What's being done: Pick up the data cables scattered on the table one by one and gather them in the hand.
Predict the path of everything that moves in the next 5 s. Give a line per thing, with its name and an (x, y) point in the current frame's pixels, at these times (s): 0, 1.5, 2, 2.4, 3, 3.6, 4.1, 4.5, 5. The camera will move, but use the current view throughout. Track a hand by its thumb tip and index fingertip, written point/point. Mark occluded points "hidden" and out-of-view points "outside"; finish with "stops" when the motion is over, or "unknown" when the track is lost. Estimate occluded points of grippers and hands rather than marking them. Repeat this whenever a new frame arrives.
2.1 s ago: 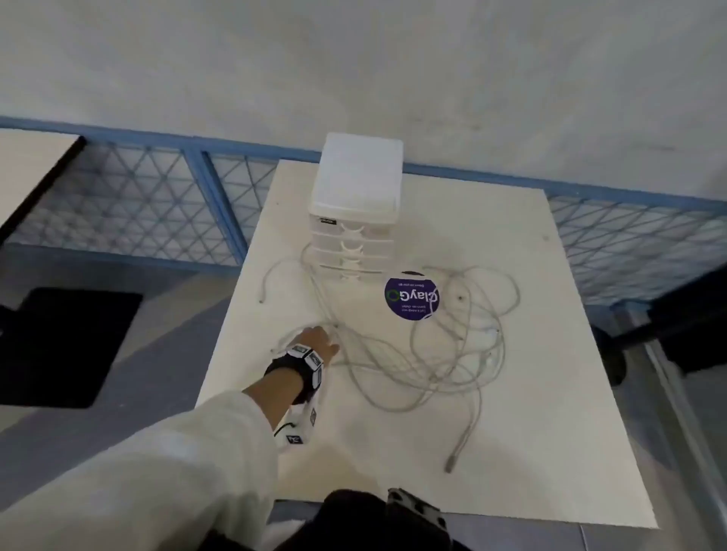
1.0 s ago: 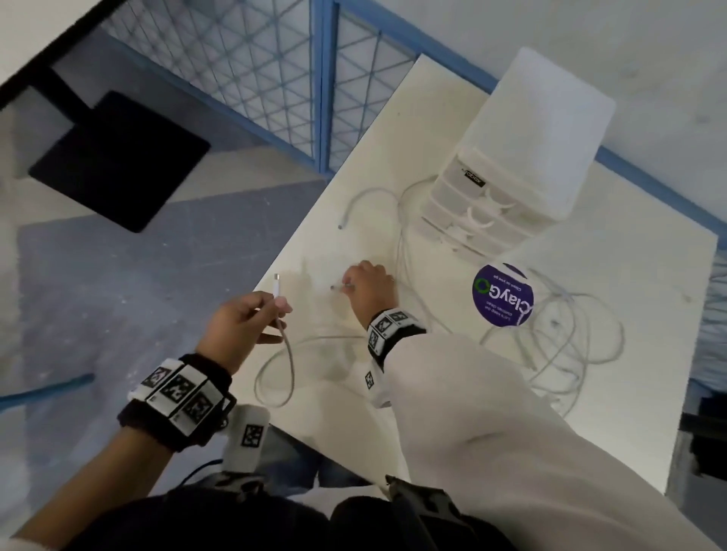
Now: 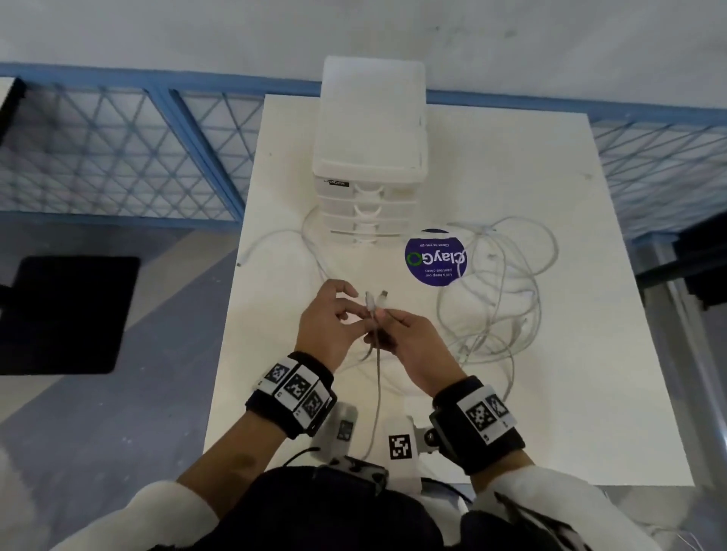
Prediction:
bunch of white data cables: (460, 324) (440, 327) (454, 332) (427, 347) (463, 341) (484, 333) (466, 338) (457, 334) (467, 331)
left hand: (382, 320)/(362, 301) (333, 299)/(343, 300) (365, 315)/(351, 303) (322, 477)/(334, 441) (361, 313)/(357, 316) (421, 337)/(438, 320) (392, 316)/(391, 325) (386, 308)/(391, 322) (367, 306)/(380, 326)
right hand: (376, 311)/(361, 319) (392, 291)/(376, 292) (382, 312)/(377, 329) (414, 306)/(403, 310) (396, 328)/(392, 330) (424, 336)/(414, 346) (489, 332)/(499, 337) (507, 335)/(521, 338) (579, 285)/(585, 286)

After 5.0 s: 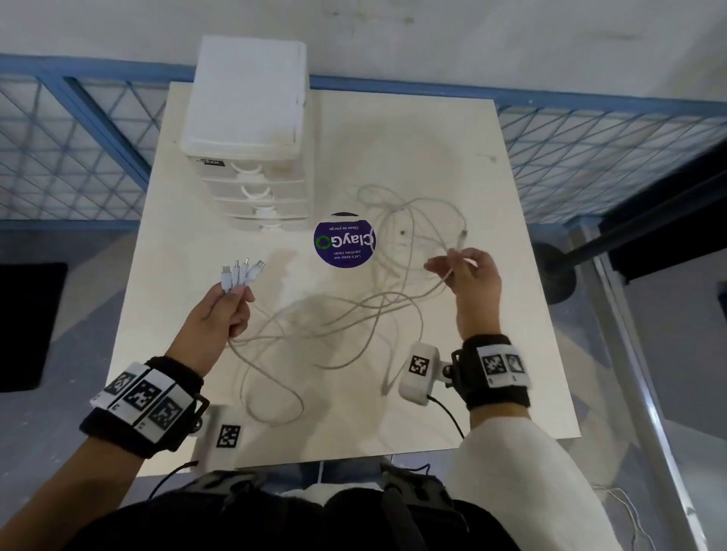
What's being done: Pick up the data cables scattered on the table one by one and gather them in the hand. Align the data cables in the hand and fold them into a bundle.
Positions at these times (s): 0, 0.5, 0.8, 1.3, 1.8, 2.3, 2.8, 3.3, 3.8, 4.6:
bunch of white data cables: (352, 304) (292, 298) (306, 256) (287, 265) (282, 267) (207, 247) (147, 176) (155, 181) (138, 92) (188, 141)
left hand: (238, 283)/(250, 302) (135, 203)/(149, 225) (241, 200)/(257, 222) (247, 220)/(279, 218) (233, 188)/(282, 203) outside outside outside unknown
right hand: (451, 254)/(456, 254) (432, 149)/(399, 163) (258, 238)/(247, 249) (261, 235)/(247, 234) (232, 243)/(221, 239) (244, 279)/(236, 282) (367, 217)/(362, 217) (289, 226)/(318, 160) (268, 186)/(253, 169) (350, 270)/(376, 204)

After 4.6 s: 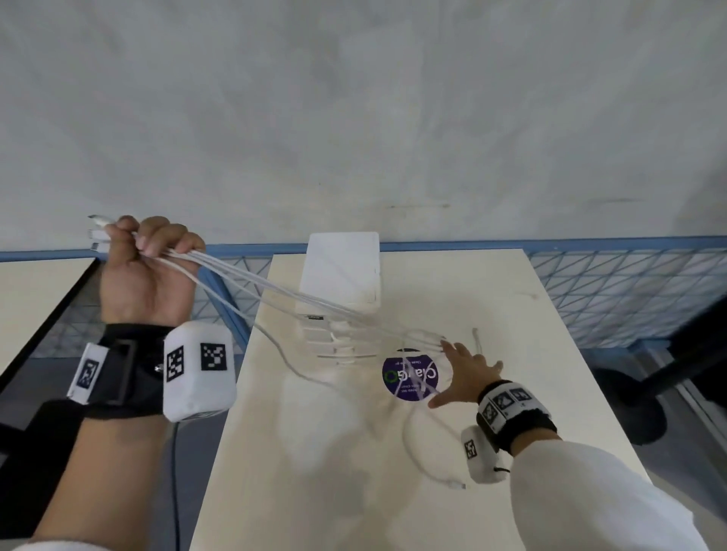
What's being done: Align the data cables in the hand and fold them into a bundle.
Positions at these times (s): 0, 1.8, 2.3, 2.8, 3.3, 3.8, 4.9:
bunch of white data cables: (318, 312) (305, 306) (324, 324) (361, 360) (353, 382) (356, 393) (366, 391)
left hand: (138, 214)/(151, 221) (99, 212)/(123, 215) (232, 235)/(249, 247) (330, 296)/(344, 315) (297, 307)/(306, 329) (245, 311)/(269, 330) (361, 378)/(377, 368)
right hand: (424, 404)/(439, 343) (474, 265)/(502, 213) (486, 372)/(477, 373) (331, 341)/(327, 335) (357, 392)/(338, 394) (375, 406)/(360, 409) (358, 426)/(370, 395)

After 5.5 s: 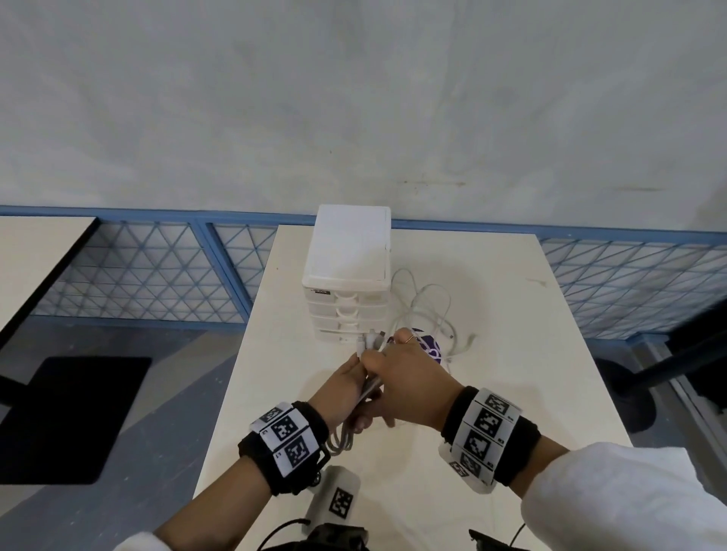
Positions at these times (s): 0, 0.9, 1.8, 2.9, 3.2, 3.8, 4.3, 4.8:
bunch of white data cables: (375, 369) (349, 339) (339, 343) (329, 346) (354, 362) (344, 360) (335, 361) (348, 358)
left hand: (370, 353)/(390, 366) (326, 322)/(329, 344) (335, 315)/(355, 338) (339, 306)/(338, 316) (368, 330)/(377, 350) (369, 356)/(358, 361) (353, 346)/(331, 366) (369, 333)/(350, 359)
right hand: (351, 410)/(365, 378) (378, 328)/(381, 354) (367, 360)/(359, 334) (367, 419)/(366, 415) (365, 372)/(368, 372) (393, 360)/(395, 346) (396, 364)/(401, 357) (379, 353)/(395, 354)

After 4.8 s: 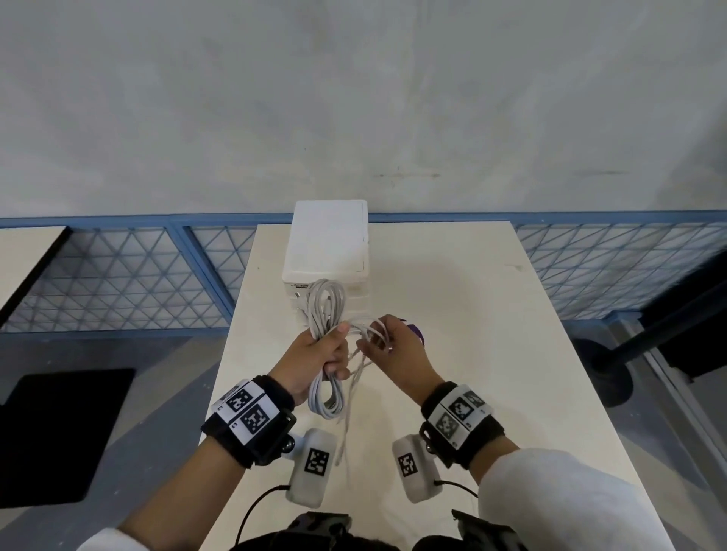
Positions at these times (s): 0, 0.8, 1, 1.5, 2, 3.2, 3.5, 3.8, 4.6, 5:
bunch of white data cables: (329, 347) (297, 334) (312, 343) (297, 347) (315, 347) (305, 323) (279, 326) (284, 325) (338, 335) (346, 352)
left hand: (348, 321)/(330, 346) (315, 308)/(302, 328) (335, 319)/(318, 340) (323, 364)/(317, 366) (330, 334)/(320, 361) (305, 296)/(327, 311) (275, 291)/(280, 306) (282, 290)/(288, 304) (346, 315)/(357, 322) (355, 334)/(375, 336)
right hand: (360, 341)/(375, 341) (417, 355)/(475, 301) (354, 364)/(358, 302) (390, 299)/(392, 309) (387, 289)/(372, 287) (360, 349)/(340, 323) (370, 377)/(341, 381) (353, 384)/(331, 377) (347, 321)/(336, 331) (326, 372)/(342, 344)

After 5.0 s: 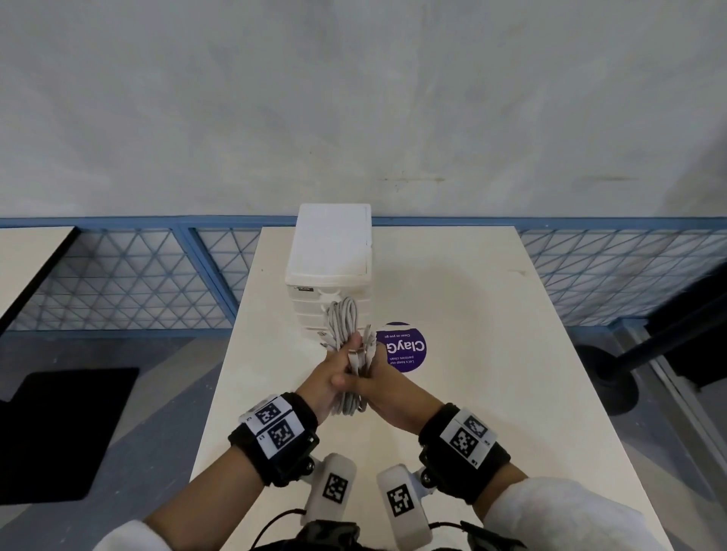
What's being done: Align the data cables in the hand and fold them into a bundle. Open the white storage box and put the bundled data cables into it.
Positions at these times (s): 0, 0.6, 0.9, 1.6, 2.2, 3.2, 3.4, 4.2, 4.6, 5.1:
bunch of white data cables: (348, 356) (370, 371) (384, 325) (359, 282) (353, 280) (323, 350) (331, 350) (332, 340) (328, 343) (325, 331)
translucent plastic drawer: (331, 308) (331, 308) (331, 308) (321, 322) (324, 346) stops
left hand: (357, 338)/(376, 340) (378, 350)/(375, 338) (328, 336)/(329, 322) (325, 350)/(332, 350) (324, 408)/(334, 406) (311, 286)/(315, 260) (303, 285)/(311, 257) stops
right hand: (327, 375)/(344, 348) (356, 370)/(355, 366) (377, 333)/(378, 328) (348, 290)/(351, 287) (346, 290)/(344, 281) (341, 355)/(316, 339) (348, 354)/(329, 346) (357, 361)/(329, 316) (332, 334)/(323, 321) (311, 363)/(321, 329)

